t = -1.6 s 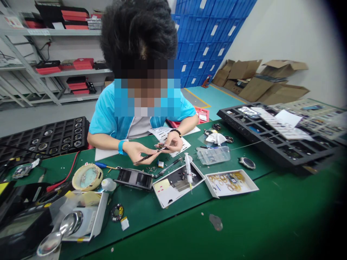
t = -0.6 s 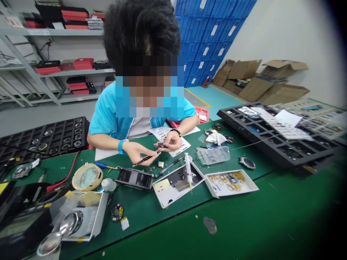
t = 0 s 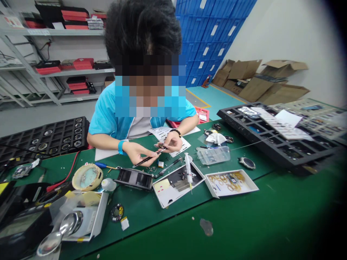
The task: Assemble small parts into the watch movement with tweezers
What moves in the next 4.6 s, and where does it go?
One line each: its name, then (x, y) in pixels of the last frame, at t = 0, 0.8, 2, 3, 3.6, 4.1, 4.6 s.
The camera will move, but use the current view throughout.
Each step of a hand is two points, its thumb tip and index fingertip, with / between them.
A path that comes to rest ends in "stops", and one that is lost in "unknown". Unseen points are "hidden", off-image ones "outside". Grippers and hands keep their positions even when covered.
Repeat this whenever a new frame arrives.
black tweezers: (145, 160) (147, 156) (146, 154) (144, 153) stops
left hand: (155, 154)/(157, 156) (154, 153)/(158, 154) (151, 151)/(155, 153) stops
right hand: (163, 145)/(158, 146) (162, 148)/(162, 152) (158, 149)/(159, 152) (156, 151)/(157, 154) unknown

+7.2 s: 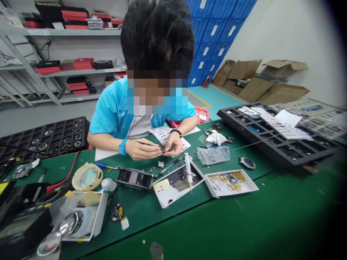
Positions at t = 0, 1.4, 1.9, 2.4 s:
black tweezers: (148, 144) (150, 144) (153, 143) (154, 150)

